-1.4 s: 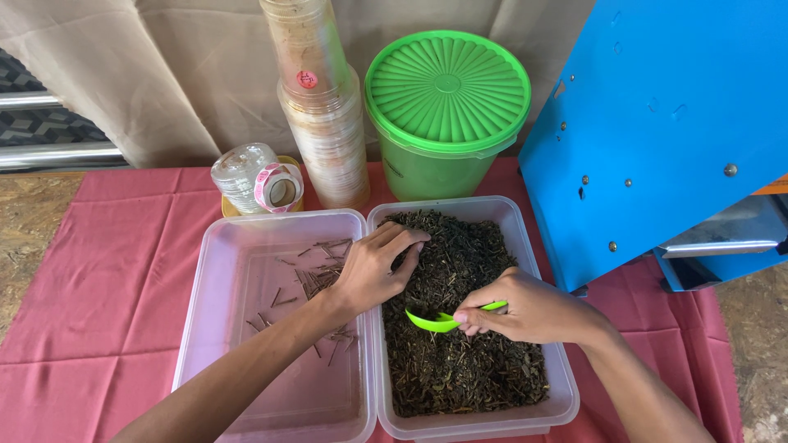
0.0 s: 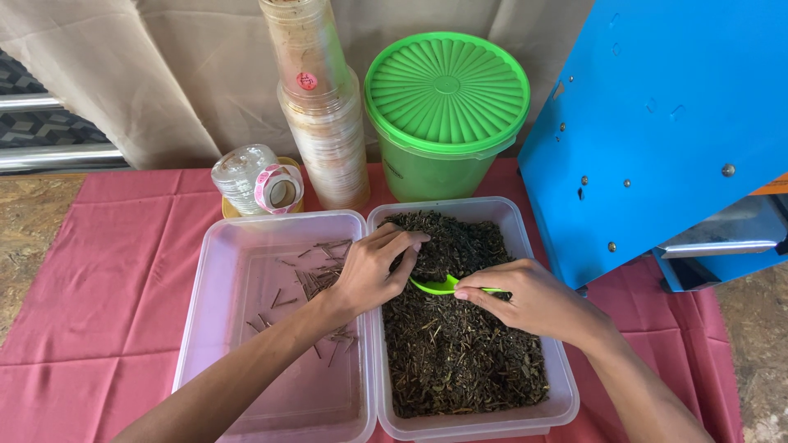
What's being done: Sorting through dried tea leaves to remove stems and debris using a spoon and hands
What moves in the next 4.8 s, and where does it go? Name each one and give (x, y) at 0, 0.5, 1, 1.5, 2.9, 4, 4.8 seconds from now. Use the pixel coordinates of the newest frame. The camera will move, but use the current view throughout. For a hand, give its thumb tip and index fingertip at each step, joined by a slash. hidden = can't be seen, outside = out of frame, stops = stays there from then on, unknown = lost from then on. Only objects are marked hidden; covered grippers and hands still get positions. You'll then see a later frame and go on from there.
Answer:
green plastic spoon: (448, 287) (455, 278) (458, 272) (464, 266) (470, 251) (496, 239) (474, 278)
left hand: (415, 242)/(430, 239) (416, 245)/(429, 243) (423, 255)/(431, 250) (425, 265)/(435, 262) (421, 256)/(429, 255) (424, 254)/(429, 253) (428, 262)/(431, 262)
right hand: (465, 292)/(451, 300) (472, 284)/(457, 282) (476, 280)/(462, 275) (479, 273)/(467, 272) (484, 259)/(472, 254) (509, 228)/(512, 226) (485, 271)/(481, 258)

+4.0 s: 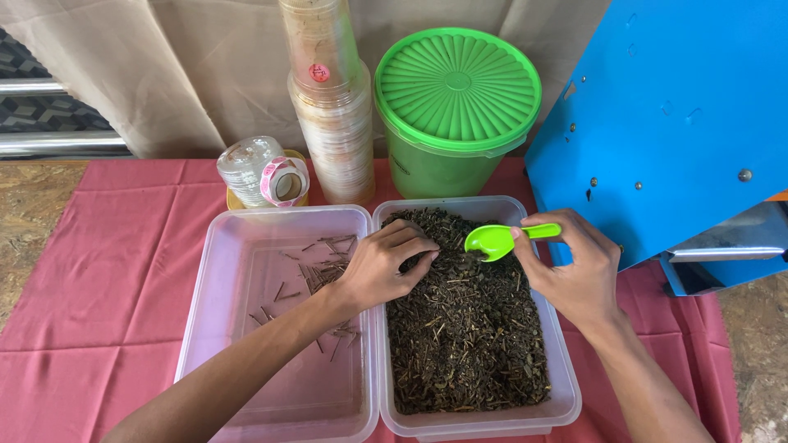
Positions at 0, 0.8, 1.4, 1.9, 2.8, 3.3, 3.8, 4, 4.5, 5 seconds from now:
green plastic spoon: (505, 239) (481, 277) (443, 295) (453, 299) (446, 294) (461, 265) (472, 248) stops
right hand: (518, 228)/(522, 226) (492, 270)/(489, 257) (456, 295)/(454, 287) (468, 297)/(471, 289) (458, 295)/(458, 284) (473, 268)/(473, 256) (486, 253)/(486, 244) (491, 248)/(490, 242) (492, 247)/(490, 245) (486, 248)/(486, 246)

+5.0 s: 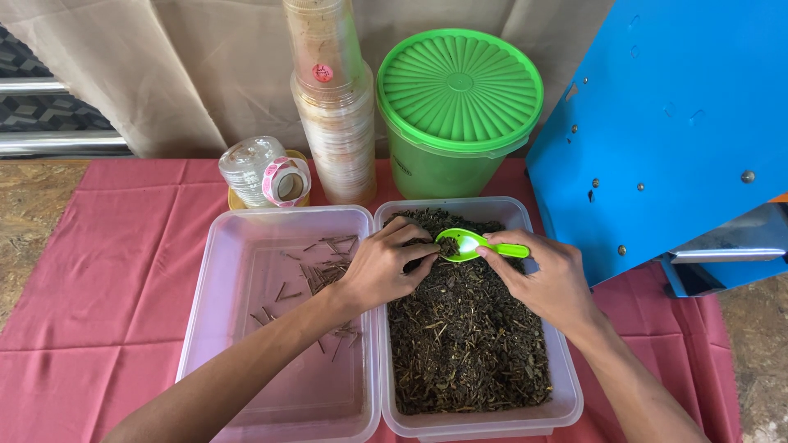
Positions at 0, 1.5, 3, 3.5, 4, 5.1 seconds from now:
left hand: (433, 256)/(435, 254) (433, 248)/(438, 249) (434, 259)/(448, 254) (432, 268)/(457, 265) stops
right hand: (488, 248)/(489, 247) (501, 238)/(493, 238) (478, 250)/(481, 228) (457, 272)/(453, 271) stops

